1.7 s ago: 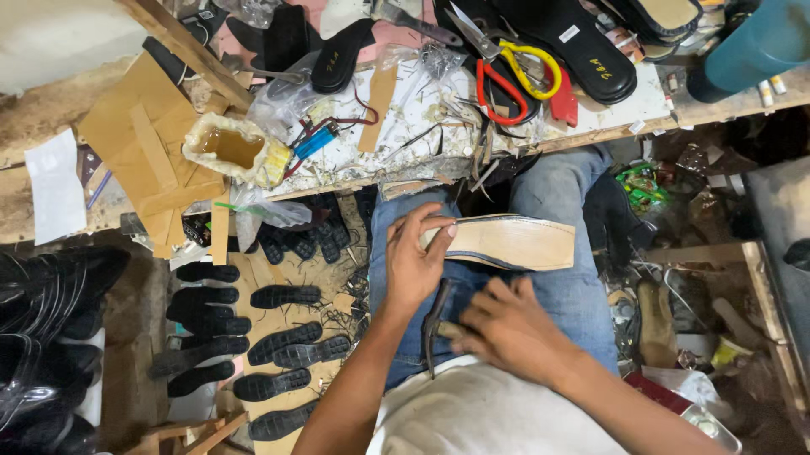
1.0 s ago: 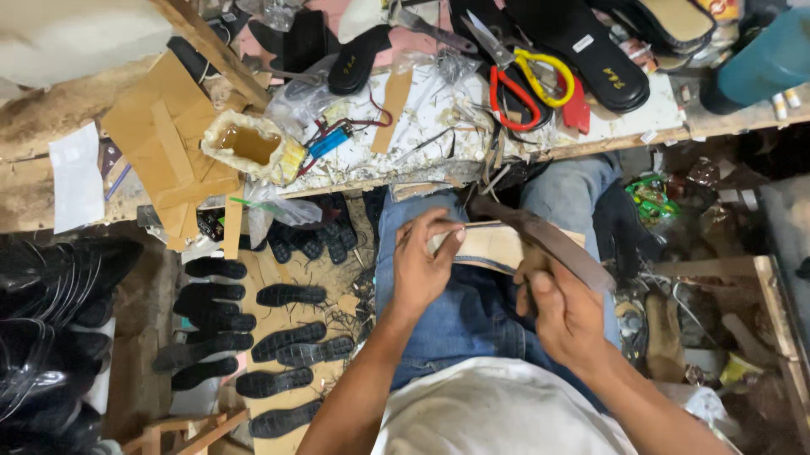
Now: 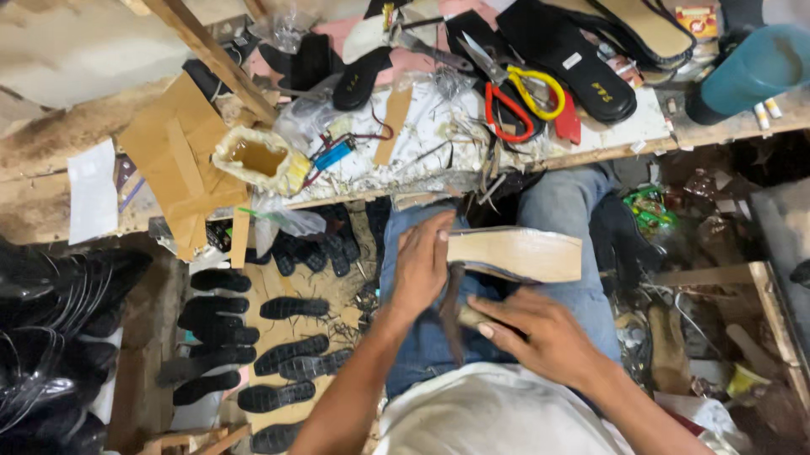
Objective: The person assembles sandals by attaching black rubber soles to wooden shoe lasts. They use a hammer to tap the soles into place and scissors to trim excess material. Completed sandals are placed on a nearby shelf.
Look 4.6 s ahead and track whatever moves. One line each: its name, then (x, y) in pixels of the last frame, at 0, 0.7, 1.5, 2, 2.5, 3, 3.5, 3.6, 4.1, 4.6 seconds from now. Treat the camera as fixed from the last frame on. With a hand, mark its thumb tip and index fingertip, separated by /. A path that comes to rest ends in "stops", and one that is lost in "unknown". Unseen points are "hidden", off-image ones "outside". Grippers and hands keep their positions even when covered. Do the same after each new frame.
hammer with black-wrapped handle: (478, 318) (480, 339) (480, 339) (480, 339) (480, 339) (483, 340) (630, 300) (628, 310) (515, 361) (483, 352)
wooden shoe last with attached insole: (506, 254) (485, 252) (462, 239) (498, 240) (498, 241) (508, 242) (510, 243) (511, 244) (501, 250) (422, 215)
left hand: (448, 236)/(451, 215) (539, 293)/(548, 235) (509, 270)/(518, 216) (542, 275)/(551, 213) (537, 280)/(553, 219) (557, 281)/(561, 219) (560, 282)/(561, 221) (559, 282)/(561, 222) (524, 286)/(566, 227) (362, 173)/(430, 148)
right hand: (498, 312)/(491, 284) (562, 225)/(564, 202) (453, 117)/(459, 105) (571, 251)/(569, 241) (551, 261)/(553, 246) (519, 351)/(519, 324) (635, 313)/(630, 290) (628, 311)/(616, 305) (540, 377)/(533, 340) (477, 320)/(497, 267)

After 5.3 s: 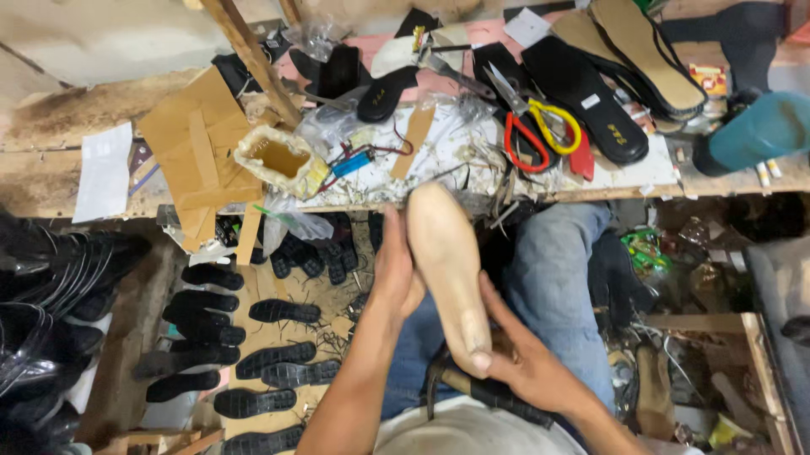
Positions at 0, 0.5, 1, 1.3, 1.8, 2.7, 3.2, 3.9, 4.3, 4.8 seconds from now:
wooden shoe last with attached insole: (451, 276) (405, 275) (436, 228) (455, 213) (448, 222) (432, 221) (459, 277) (338, 173) (324, 190) (330, 201)
scissors with red and yellow handles: (533, 123) (523, 118) (547, 228) (514, 266) (504, 261) (533, 266) (532, 232) (493, 270) (501, 272) (503, 264)
left hand: (402, 210)/(438, 207) (376, 237)/(385, 222) (418, 198)/(419, 182) (435, 172)/(444, 163) (436, 189)/(444, 182) (460, 228)/(462, 205) (455, 201)/(468, 196) (413, 216)/(410, 190) (405, 241)/(408, 220) (409, 260)/(411, 230)
right hand: (475, 354)/(480, 283) (525, 130)/(539, 109) (524, 241)/(533, 211) (504, 297)/(515, 228) (501, 273)/(506, 228) (545, 280)/(535, 249) (506, 235)/(503, 227) (490, 289)/(486, 224) (497, 291)/(496, 242) (505, 283)/(504, 233)

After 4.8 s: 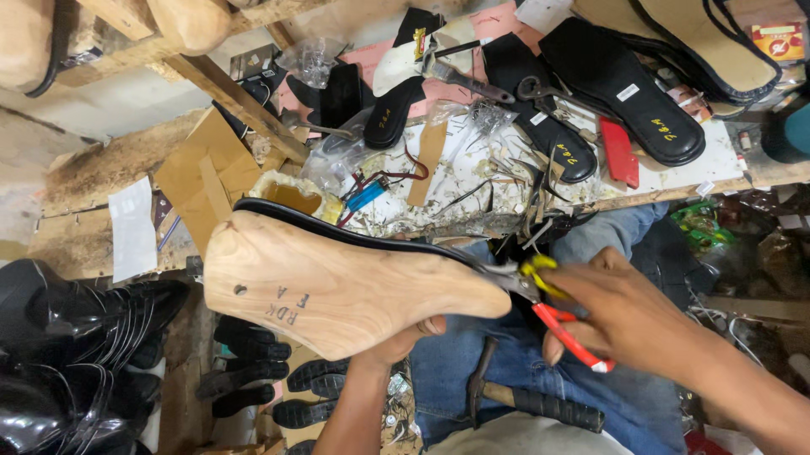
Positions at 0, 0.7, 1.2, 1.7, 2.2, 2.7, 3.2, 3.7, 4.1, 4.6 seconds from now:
wooden shoe last with attached insole: (344, 278) (459, 256) (506, 258) (518, 166) (268, 282) outside outside outside stops
scissors with red and yellow handles: (542, 298) (567, 148) stops
left hand: (437, 322)/(436, 282) (492, 327)/(473, 257) (333, 251)/(380, 205) (491, 366)/(475, 237) (276, 338)/(260, 289) outside outside outside outside outside
right hand: (548, 345)/(541, 283) (524, 201)/(529, 127) (650, 335)/(583, 242) (591, 400)/(601, 187) (378, 365)/(324, 270) (533, 299)/(502, 256) (597, 236)/(588, 208) outside outside outside

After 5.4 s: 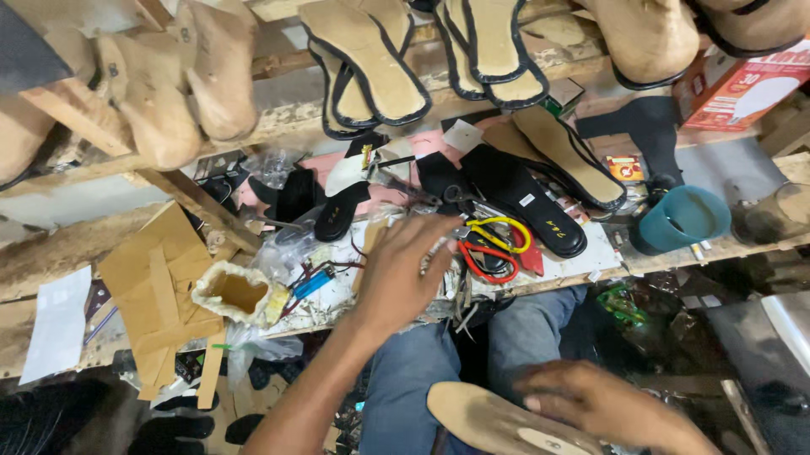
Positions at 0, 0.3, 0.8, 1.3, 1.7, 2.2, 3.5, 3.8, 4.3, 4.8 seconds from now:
scissors with red and yellow handles: (485, 244) (479, 237) (438, 256) (442, 268) (442, 268) (451, 276) (474, 267) (468, 253) (459, 232) (459, 232)
black insole with tan underside: hidden hidden hidden hidden hidden hidden (460, 220) (476, 214) (399, 307) (373, 308)
black insole with yellow lettering: (448, 190) (448, 190) (448, 190) (448, 190) (448, 190) (442, 197) (482, 181) stops
metal pincers: (464, 202) (464, 202) (464, 202) (467, 198) (427, 240) (408, 218) stops
left hand: (447, 253)/(454, 223) (505, 339)/(507, 318) (443, 328)/(434, 304) (438, 325)/(431, 303) (444, 310)/(425, 277) (474, 317)/(465, 275) (466, 278)/(462, 259) (471, 257)/(469, 244) (404, 307)/(417, 330) (381, 312)/(402, 314)
right hand: (538, 397)/(519, 373) (488, 277)/(498, 231) (447, 296)/(451, 250) (485, 219)/(486, 208) (454, 247)/(456, 234) (455, 241)/(475, 214) (498, 267)/(505, 212) (487, 280)/(528, 204) (428, 310)/(428, 277) (404, 313)/(408, 307)

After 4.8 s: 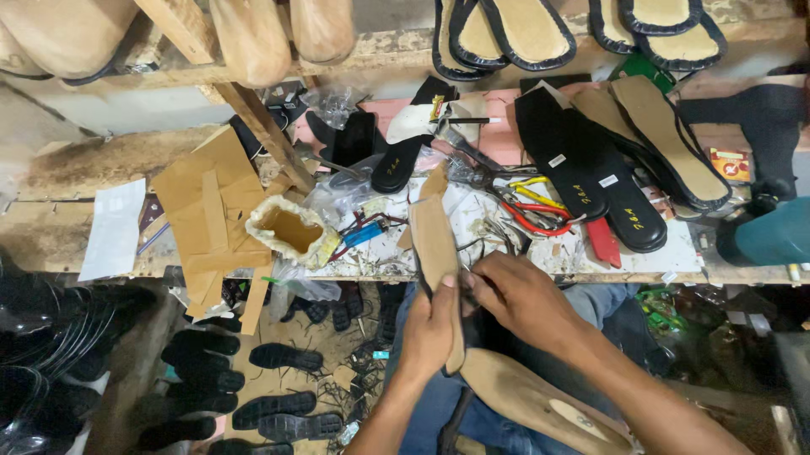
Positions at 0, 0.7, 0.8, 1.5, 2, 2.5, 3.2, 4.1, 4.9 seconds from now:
wooden shoe last: (544, 404) (534, 401) (523, 396) (486, 313) (502, 345) (493, 346) (502, 351) stops
black insole with tan underside: (438, 272) (402, 274) (412, 272) (473, 211) (533, 347) (508, 345) (521, 344) (497, 342) (501, 347)
left hand: (446, 277)/(463, 282) (394, 278)/(409, 264) (395, 274)/(422, 259) (445, 294)/(490, 286) (515, 378)/(516, 333) (447, 377)/(434, 320) (447, 335)/(437, 315) (444, 331)/(440, 316) (447, 345)/(441, 328)
right hand: (474, 283)/(477, 278) (536, 433)/(510, 368) (541, 425)/(530, 372) (566, 353)/(522, 301) (514, 365)/(509, 317) (475, 374)/(474, 320) (462, 344)/(462, 307) (481, 241)/(483, 233) (474, 343)/(476, 335)

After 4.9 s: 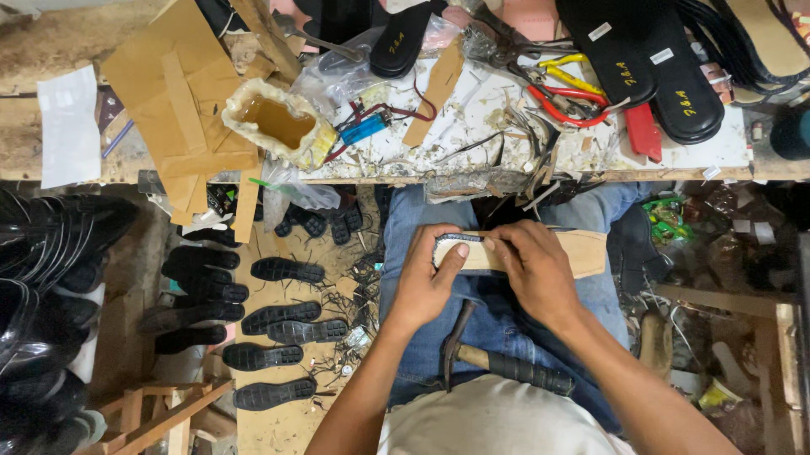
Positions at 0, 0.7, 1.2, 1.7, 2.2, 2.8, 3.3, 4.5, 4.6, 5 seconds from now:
hammer with black-wrapped handle: (492, 361) (492, 361) (492, 361) (487, 357) (538, 310) (531, 275) (530, 285) (556, 281) (529, 271) (561, 256)
wooden shoe last: (513, 257) (520, 258) (534, 256) (541, 261) (541, 264) (536, 264) (543, 265) stops
black insole with tan underside: (524, 248) (532, 250) (545, 250) (553, 249) (555, 254) (560, 253) (564, 255) (552, 255) stops
left hand: (464, 247)/(456, 230) (460, 247)/(454, 232) (474, 251)/(481, 222) (488, 245)/(474, 215) (491, 248)/(478, 220) (487, 248)/(471, 219) (492, 248)/(475, 224) (477, 238)/(470, 213) stops
right hand: (494, 244)/(497, 236) (485, 286)/(488, 231) (487, 283)/(498, 225) (490, 334)/(500, 301) (554, 330)/(539, 334) (554, 303)/(554, 258) (542, 303)/(532, 292) (569, 302)/(573, 259) (567, 299)/(571, 256) (575, 286)/(575, 241)

